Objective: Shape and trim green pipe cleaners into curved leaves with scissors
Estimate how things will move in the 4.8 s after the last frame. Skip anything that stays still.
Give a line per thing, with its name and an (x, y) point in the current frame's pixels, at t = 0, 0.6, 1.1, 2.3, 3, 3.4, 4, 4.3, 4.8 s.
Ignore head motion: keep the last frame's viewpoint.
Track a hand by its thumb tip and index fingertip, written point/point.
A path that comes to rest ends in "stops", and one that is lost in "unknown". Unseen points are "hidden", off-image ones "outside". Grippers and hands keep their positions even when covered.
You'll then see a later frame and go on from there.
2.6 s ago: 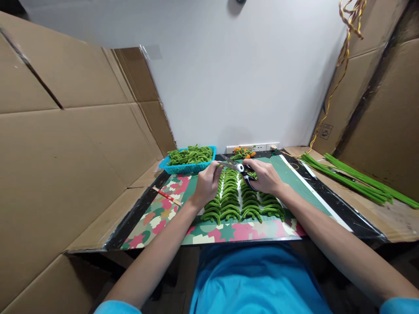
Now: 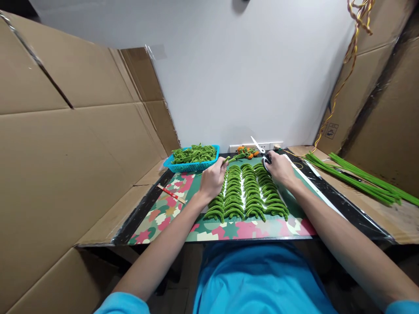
black-handled scissors: (264, 154) (264, 149) (249, 161) stops
right hand: (266, 162)/(266, 157) (263, 158)/(266, 147) (260, 169)/(251, 156) stops

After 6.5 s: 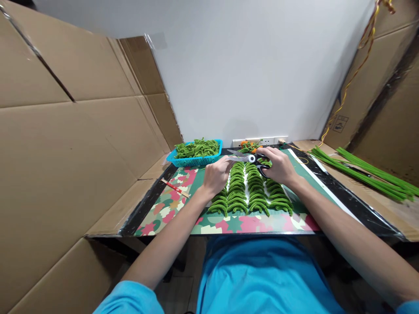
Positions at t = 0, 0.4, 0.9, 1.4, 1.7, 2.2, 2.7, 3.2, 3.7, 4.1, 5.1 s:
green pipe cleaner: (234, 159) (234, 159) (234, 160) (230, 161) (229, 161) (229, 161) (226, 160) stops
right hand: (265, 166)/(254, 153) (264, 166)/(254, 155) (263, 167)/(253, 157) (263, 168)/(253, 157) (262, 168)/(253, 157) (260, 168)/(252, 158) (251, 178)/(249, 171) (250, 172)/(250, 159) stops

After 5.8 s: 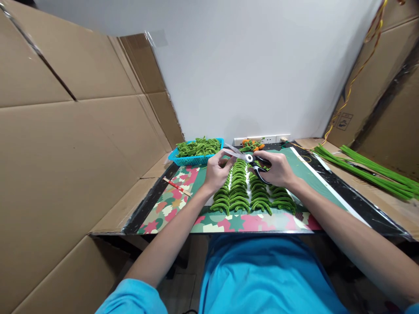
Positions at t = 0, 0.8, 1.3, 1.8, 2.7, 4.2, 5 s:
black-handled scissors: (250, 159) (271, 149) (282, 145) (280, 148) (280, 152) (279, 158) (278, 167)
green pipe cleaner: (227, 158) (229, 157) (229, 156) (228, 157) (227, 159) (227, 163) (242, 164)
left hand: (240, 158)/(236, 159) (238, 155)/(239, 152) (234, 156)/(236, 153) (234, 156)/(235, 153) (234, 159)/(232, 151) (230, 161)/(233, 160) (240, 166)/(243, 167)
right hand: (253, 168)/(251, 157) (276, 157)/(274, 148) (287, 154)/(286, 144) (284, 155)/(283, 147) (284, 157)/(283, 150) (283, 159)/(283, 158) (246, 166)/(242, 165)

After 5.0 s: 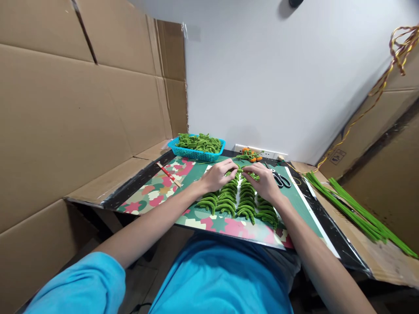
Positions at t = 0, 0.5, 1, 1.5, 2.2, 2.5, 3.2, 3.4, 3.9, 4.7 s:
right hand: (243, 173)/(239, 171) (247, 170)/(244, 174) (271, 168)/(268, 165) (278, 165)/(278, 170) (249, 173)/(246, 176) (246, 175)/(242, 176) (245, 175)/(242, 176) (247, 174)/(245, 177) (268, 167)/(268, 170) (247, 175)/(245, 170)

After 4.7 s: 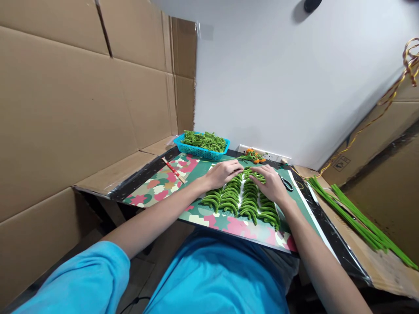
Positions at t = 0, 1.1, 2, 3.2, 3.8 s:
green pipe cleaner: (247, 170) (248, 168) (248, 167) (254, 164) (257, 164)
right hand: (251, 175)/(249, 170) (253, 171)/(250, 172) (254, 170)/(251, 170) (275, 162)/(270, 161) (275, 163)/(272, 160)

